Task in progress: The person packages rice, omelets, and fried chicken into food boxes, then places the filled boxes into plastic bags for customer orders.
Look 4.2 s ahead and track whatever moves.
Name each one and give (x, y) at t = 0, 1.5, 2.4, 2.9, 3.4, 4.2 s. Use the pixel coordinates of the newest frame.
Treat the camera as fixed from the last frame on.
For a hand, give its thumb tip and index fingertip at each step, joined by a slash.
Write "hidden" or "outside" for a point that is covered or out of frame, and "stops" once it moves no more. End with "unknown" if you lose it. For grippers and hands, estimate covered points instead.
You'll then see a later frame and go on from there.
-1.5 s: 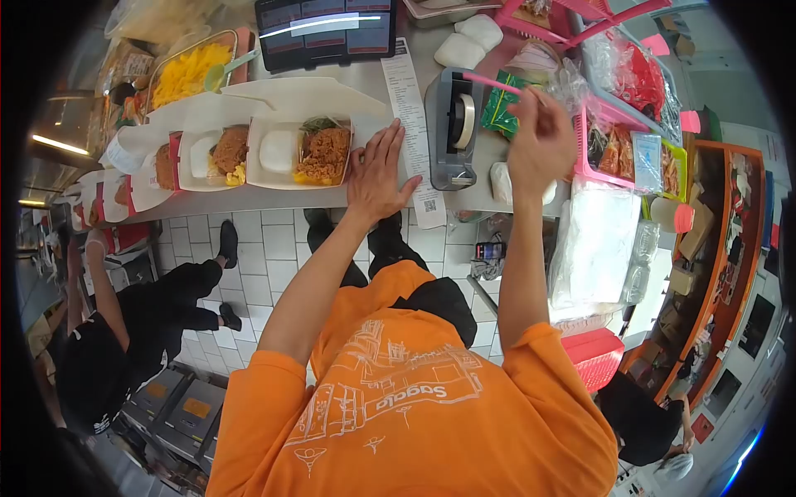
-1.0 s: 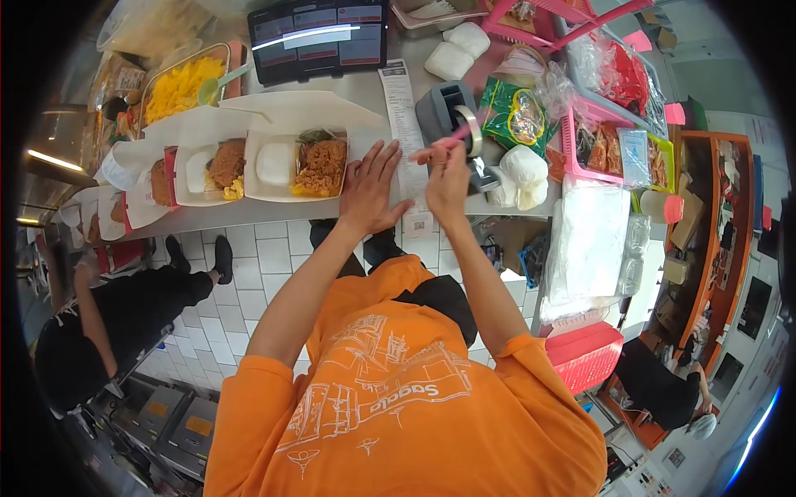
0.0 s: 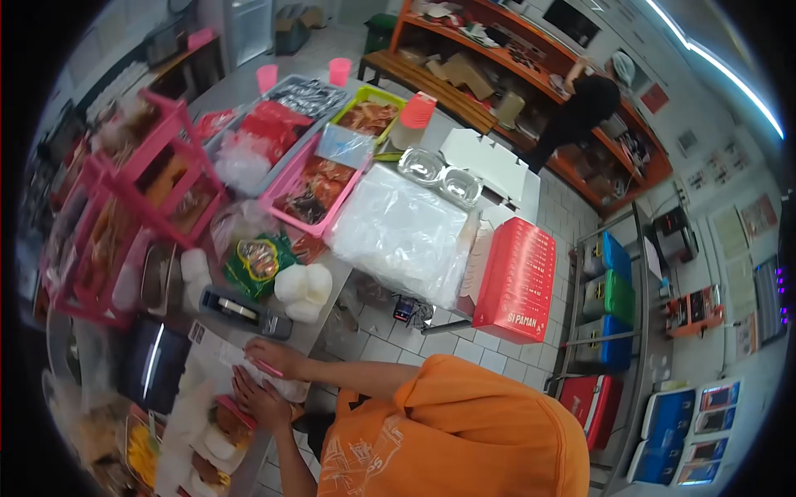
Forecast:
pink pen: (265, 367) (254, 357) (254, 367) (261, 362) (263, 371) (234, 353)
right hand: (254, 364)/(247, 358) (248, 360)/(245, 357) (249, 371)/(244, 368) (254, 363)/(252, 359) (258, 374)/(253, 370) (227, 359)/(225, 355)

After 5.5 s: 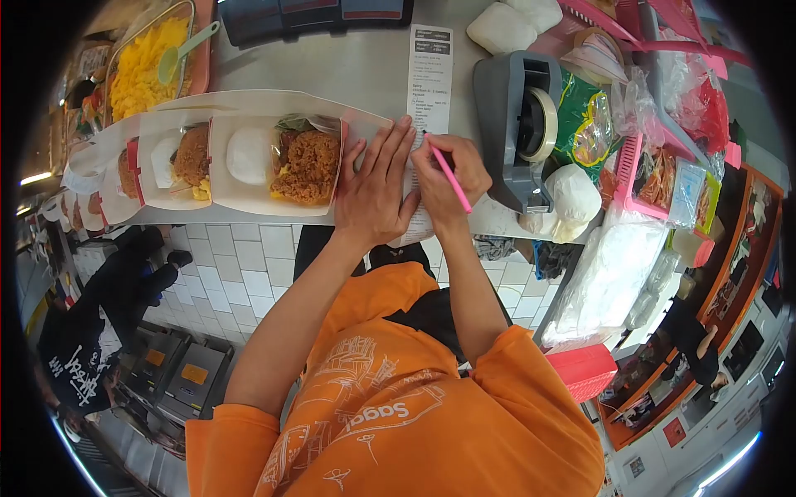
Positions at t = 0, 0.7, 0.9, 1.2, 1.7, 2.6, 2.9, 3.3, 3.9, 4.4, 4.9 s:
pink pen: (449, 175) (347, 168) (347, 168) (347, 168) (347, 168) (347, 168) (380, 119) (458, 162) (451, 139) stops
meal box with rice, chicken, omelet and greens: (276, 162) (276, 162) (276, 162) (276, 162) (276, 162) (276, 162) (276, 162) (276, 162) (272, 166) (292, 136) (310, 180)
small brown sauce packet: hidden hidden hidden hidden (176, 201) (154, 260) (190, 273) stops
left hand: (418, 191)/(411, 131) (409, 202)/(400, 155) (316, 238)/(316, 225) (256, 154)/(250, 146) (189, 160)/(196, 146) (225, 238)/(233, 230) (298, 289)/(303, 284) (410, 226)/(414, 187) (231, 195)/(249, 190) (234, 167)/(243, 147) (243, 169)/(250, 137)
right hand: (431, 143)/(439, 136) (411, 203)/(428, 180) (393, 232)/(405, 212) (400, 211)/(412, 195) (408, 200)/(419, 185) (378, 162)/(394, 145) (381, 140)/(405, 133) (444, 204)/(456, 199) (328, 212)/(341, 201) (340, 194)/(355, 179) (372, 205)/(383, 192)

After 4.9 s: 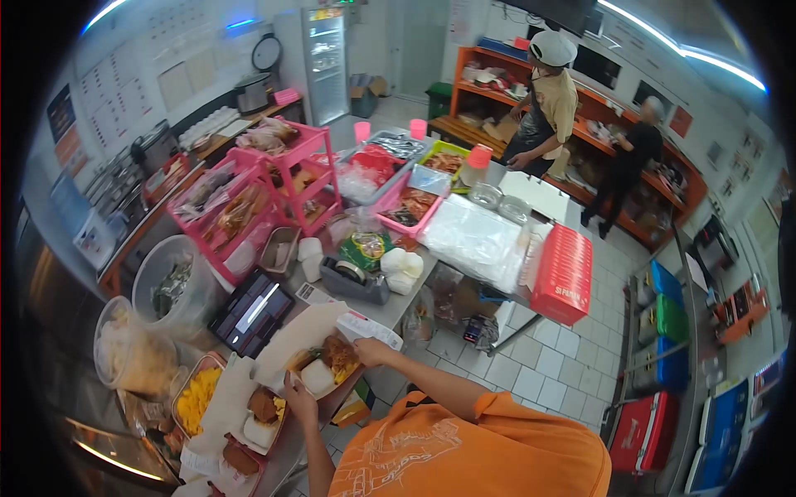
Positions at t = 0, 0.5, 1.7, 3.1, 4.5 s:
left hand: (296, 379)/(288, 373) (267, 382)/(250, 379) (317, 392)/(303, 380) (349, 388)/(326, 359) (339, 362)/(310, 345)
right hand: (356, 356)/(356, 351) (372, 200)/(366, 216) (345, 359)/(333, 335) (353, 382)/(329, 361) (370, 321)/(376, 322)

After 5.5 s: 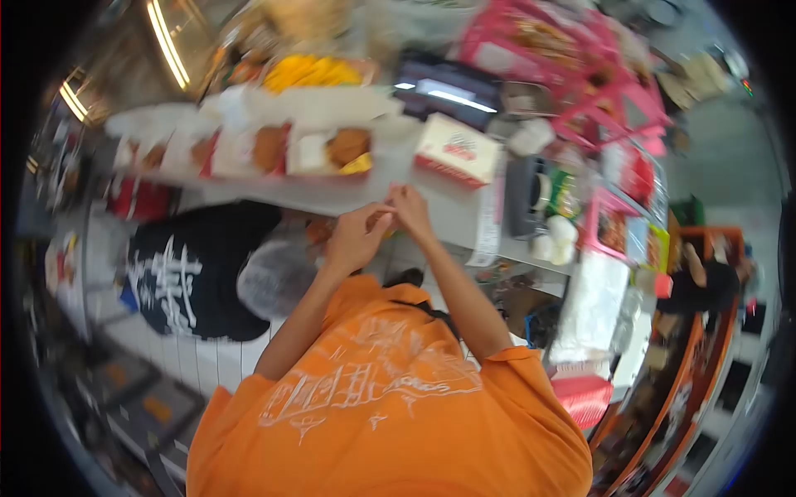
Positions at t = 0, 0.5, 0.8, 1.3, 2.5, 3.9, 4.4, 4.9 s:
pink pen: (496, 199) (496, 199) (496, 199) (492, 198) (508, 246) (507, 251) (504, 229) (501, 205)
meal box with rice, chicken and omelet: (330, 150) (357, 169) (365, 177) stops
left hand: (388, 216)/(389, 209) (326, 200)/(317, 194) (429, 232)/(431, 214) (487, 236)/(491, 202) (481, 235)/(490, 199) (483, 241)/(491, 197) (481, 241)/(491, 196) (489, 243)/(485, 202)
right hand: (393, 180)/(395, 189) (390, 190)/(396, 189) (494, 222)/(496, 222) (494, 223)/(498, 222) (495, 226)/(500, 223) (495, 233)/(501, 230) (492, 213)/(498, 209) (493, 220)/(505, 213)

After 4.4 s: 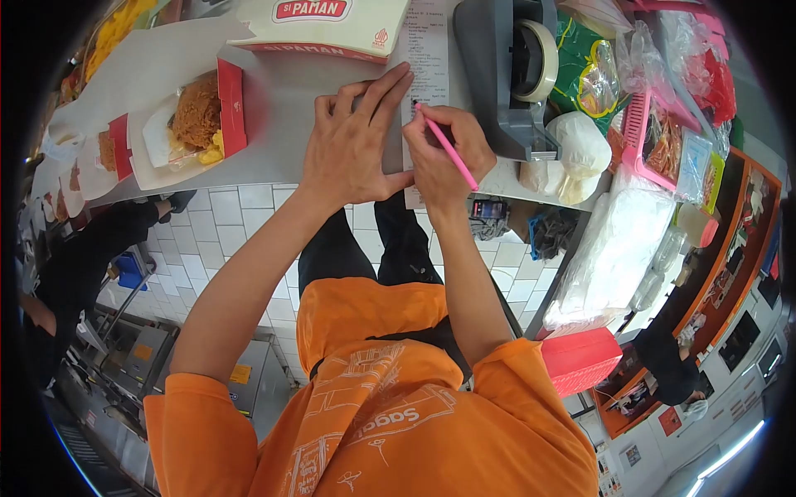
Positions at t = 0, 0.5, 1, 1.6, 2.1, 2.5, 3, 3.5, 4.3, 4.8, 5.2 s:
pink pen: (448, 149) (445, 92) hidden hidden (442, 97) stops
meal box with rice, chicken and omelet: (185, 125) (185, 125) (185, 125) (180, 134) (129, 173) (163, 156) (157, 164) (176, 158) (164, 173) (169, 171) (180, 152)
small water bottle with blue cap: hidden outside outside outside (180, 22) stops
left hand: (407, 170)/(410, 79) (410, 186)/(383, 102) (126, 200)/(128, 187) (126, 156)/(130, 130) (75, 171)/(58, 159) (136, 190)/(121, 160) (145, 185)/(130, 156) (150, 193)/(136, 154) (144, 190)/(128, 149) (200, 218)/(176, 146) (191, 194)/(189, 142)
right hand: (419, 115)/(428, 107) (429, 126)/(456, 108) outside unknown

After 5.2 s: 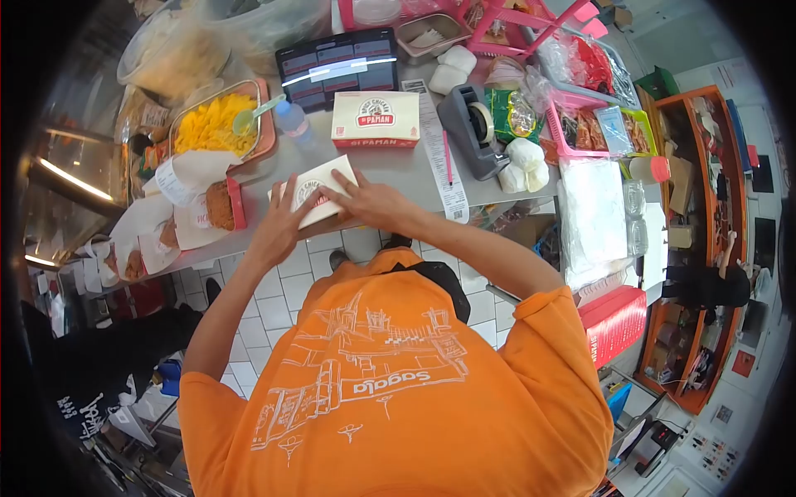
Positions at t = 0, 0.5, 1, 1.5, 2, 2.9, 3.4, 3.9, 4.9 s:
meal box with rice, chicken, omelet and greens: (376, 119) (376, 119) (376, 119) (376, 119) (376, 119) (376, 119) (361, 167) (369, 191) (369, 191)
meal box with rice, chicken and omelet: (316, 194) (331, 190) (330, 186) (329, 181) (328, 179) (308, 198) (296, 210) (370, 168) (471, 161)
left hand: (310, 230)/(318, 191) (336, 222)/(328, 181) (339, 218)/(326, 177) (339, 208)/(324, 170) (336, 198)/(324, 171) unknown
right hand: (345, 219)/(324, 187) (493, 142)/(499, 151) (476, 183)/(473, 186) (337, 210)/(345, 218) (377, 152)/(384, 151) (362, 78)/(360, 70) (378, 189)/(354, 130) (544, 233)/(555, 222) (617, 210)/(612, 209)

